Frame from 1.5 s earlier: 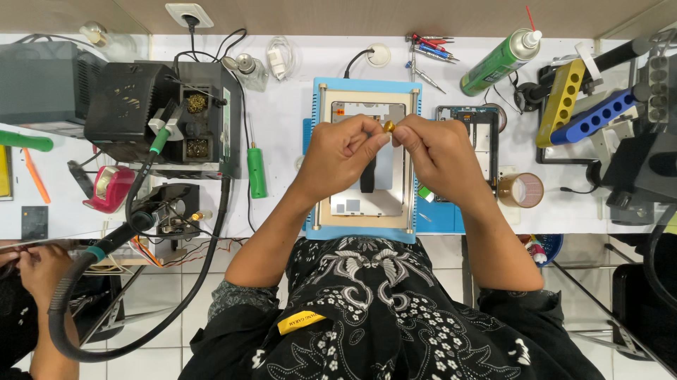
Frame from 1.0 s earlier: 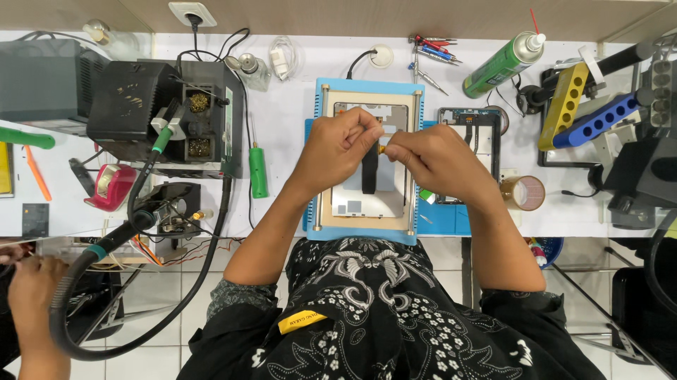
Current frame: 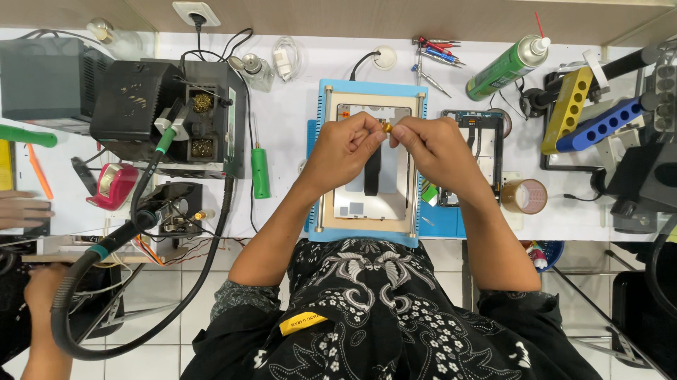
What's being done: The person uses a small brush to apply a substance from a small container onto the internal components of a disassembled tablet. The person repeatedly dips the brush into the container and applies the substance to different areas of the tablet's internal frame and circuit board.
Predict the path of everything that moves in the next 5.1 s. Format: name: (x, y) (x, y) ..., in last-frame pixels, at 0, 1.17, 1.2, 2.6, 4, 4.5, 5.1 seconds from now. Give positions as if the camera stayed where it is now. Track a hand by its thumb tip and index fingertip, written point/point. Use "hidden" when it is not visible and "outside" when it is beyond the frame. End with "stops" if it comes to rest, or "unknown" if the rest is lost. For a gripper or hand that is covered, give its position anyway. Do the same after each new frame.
small gold metal tool: (386, 128) (383, 128) (382, 126) (384, 106) (446, 44) (447, 68) (450, 108)
small round white spool-like container: (303, 166) (303, 166) (303, 166) (303, 166) (276, 182) (271, 152) (294, 124)
left hand: (377, 133)/(380, 140) (376, 130)/(378, 136) (376, 132)/(379, 138) (311, 134)/(319, 115) (280, 176)/(278, 170) (274, 145)/(269, 132) (286, 112)/(291, 113)
right hand: (394, 124)/(394, 148) (388, 130)/(391, 148) (389, 127)/(392, 146) (393, 105)/(387, 133) (452, 32)/(442, 53) (451, 57)/(444, 74) (455, 99)/(445, 114)

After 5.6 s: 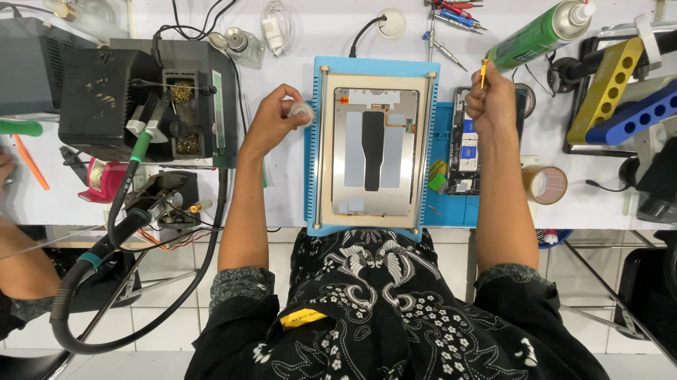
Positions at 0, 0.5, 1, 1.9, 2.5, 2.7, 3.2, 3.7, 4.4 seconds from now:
small gold metal tool: (483, 72) (512, 45) (504, 72) (462, 108) (457, 102) (453, 105) (454, 115) (460, 91) (455, 125)
small round white spool-like container: (301, 114) (306, 131) (288, 106) (287, 92) (300, 107) (297, 87) (304, 64) (300, 87) (321, 39)
left hand: (312, 114)/(298, 102) (313, 135)/(312, 134) (304, 107)/(299, 106) (290, 85)/(277, 73) (301, 96)/(297, 90) (301, 77)/(305, 77) (309, 53)/(313, 55) (304, 75)/(306, 78) (335, 31)/(328, 38)
right hand: (490, 61)/(476, 79) (520, 32)/(504, 55) (515, 60)/(498, 81) (467, 97)/(456, 116) (461, 91)/(448, 110) (456, 95)/(448, 114) (458, 104)/(449, 124) (462, 89)/(453, 108) (460, 118)/(449, 135)

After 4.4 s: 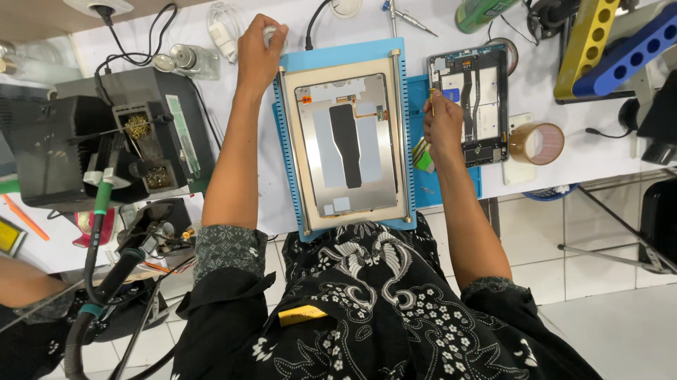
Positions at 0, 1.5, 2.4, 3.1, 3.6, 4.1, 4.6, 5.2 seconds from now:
small gold metal tool: (433, 100) (422, 135) (428, 128) (428, 119) (427, 119) (425, 125) (433, 124) (420, 121)
small round white spool-like container: (272, 37) (288, 46) (269, 64) (254, 74) (255, 86) (253, 91) (255, 91) (248, 95)
left hand: (285, 26)/(280, 34) (301, 45)/(298, 47) (280, 62)/(268, 62) (266, 63)/(260, 70) (262, 67)/(258, 81) (254, 70)/(253, 86) (257, 74)/(256, 91) (250, 79)/(251, 94)
right hand: (437, 92)/(427, 112) (423, 134)/(418, 157) (431, 129)/(421, 147) (433, 118)/(427, 138) (432, 117)/(426, 139) (428, 122)/(423, 146) (435, 122)/(429, 145) (424, 120)/(419, 142)

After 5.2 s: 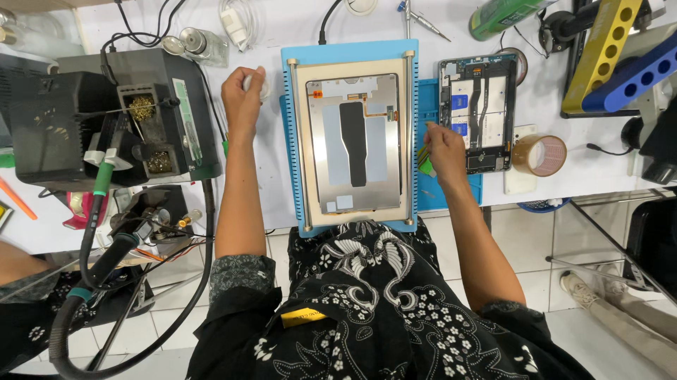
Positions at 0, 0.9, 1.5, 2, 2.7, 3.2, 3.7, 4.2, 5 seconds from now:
small gold metal tool: (427, 125) (431, 125) (438, 142) (446, 137) (428, 126) (438, 133) (439, 140) (435, 144) (441, 145)
small round white spool-like container: (257, 85) (253, 91) (271, 80) (273, 81) (247, 87) (262, 91) (266, 93) (264, 95) (270, 100)
left hand: (261, 69)/(260, 85) (263, 74)/(258, 90) (278, 65)/(274, 77) (279, 66)/(275, 77) (258, 70)/(253, 83) (268, 74)/(264, 88) (271, 78)/(268, 91) (271, 80)/(268, 94) (278, 85)/(274, 100)
right hand: (432, 125)/(425, 146) (435, 125)/(429, 148) (442, 140)/(435, 163) (448, 134)/(441, 157) (433, 132)/(430, 153) (441, 135)/(436, 157) (443, 138)/(436, 159) (439, 143)/(433, 165) (446, 145)/(439, 166)

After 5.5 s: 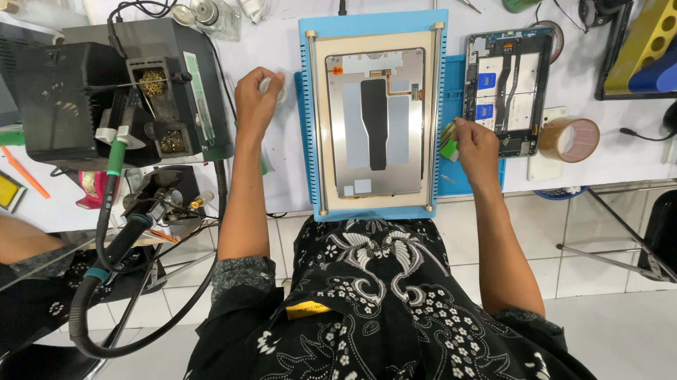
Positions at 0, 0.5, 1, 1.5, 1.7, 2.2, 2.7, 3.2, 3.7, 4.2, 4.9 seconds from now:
small gold metal tool: (455, 121) (448, 114) (449, 112) (455, 126) (462, 133) (459, 128) (467, 138) (463, 140) (477, 136) (477, 138) (471, 136)
small round white spool-like container: (273, 89) (270, 102) (270, 105) (280, 101) (286, 90) (275, 74) (287, 74) (290, 69) (299, 82) (297, 78) (294, 59)
left hand: (281, 75)/(281, 84) (276, 86)/(277, 95) (275, 90)/(275, 98) (288, 88)/(288, 96) (296, 80)/(295, 88) (287, 62)/(281, 77) (298, 59)/(290, 73) (301, 53)/(294, 67) (315, 85)/(312, 84) (310, 77)/(307, 80) (301, 46)/(302, 58)
right hand: (462, 121)/(452, 144) (456, 114)/(447, 136) (454, 114)/(447, 136) (460, 126)/(450, 148) (468, 134)/(458, 154) (462, 130)/(453, 152) (471, 136)/(462, 158) (466, 139)/(457, 161) (482, 136)/(471, 157) (482, 140)/(471, 162) (477, 137)/(468, 162)

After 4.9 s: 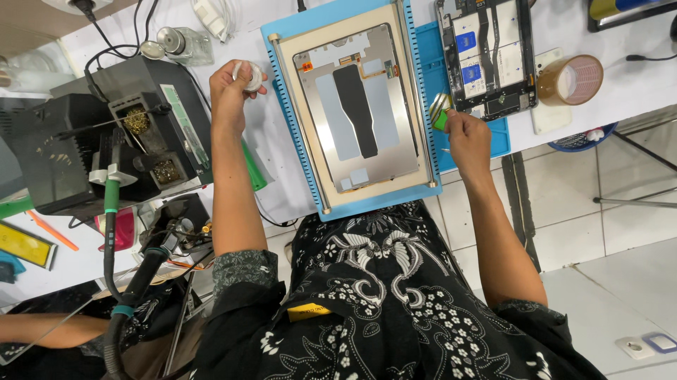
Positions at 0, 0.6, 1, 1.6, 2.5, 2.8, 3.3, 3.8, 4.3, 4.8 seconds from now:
small gold metal tool: (446, 112) (434, 111) (432, 113) (439, 127) (452, 131) (456, 128) (451, 118) (441, 106) (438, 112) (445, 126)
small round white spool-like container: (248, 76) (234, 76) (241, 80) (258, 88) (268, 89) (265, 87) (249, 96) (238, 111) (240, 88) (253, 85)
left hand: (250, 62)/(256, 74) (233, 61)/(241, 69) (238, 63)/(245, 65) (262, 71)/(261, 74) (276, 71)/(279, 76) (277, 68)/(274, 77) (259, 79)/(262, 85) (246, 94)/(248, 100) (245, 72)/(248, 77) (259, 68)/(261, 72)
right hand: (453, 111)/(449, 139) (439, 110)/(433, 135) (439, 114)/(432, 138) (443, 127)/(438, 150) (457, 132)/(447, 153) (463, 128)/(455, 153) (460, 119)/(450, 141) (448, 105)/(441, 130) (446, 111)/(437, 136) (454, 125)/(443, 149)

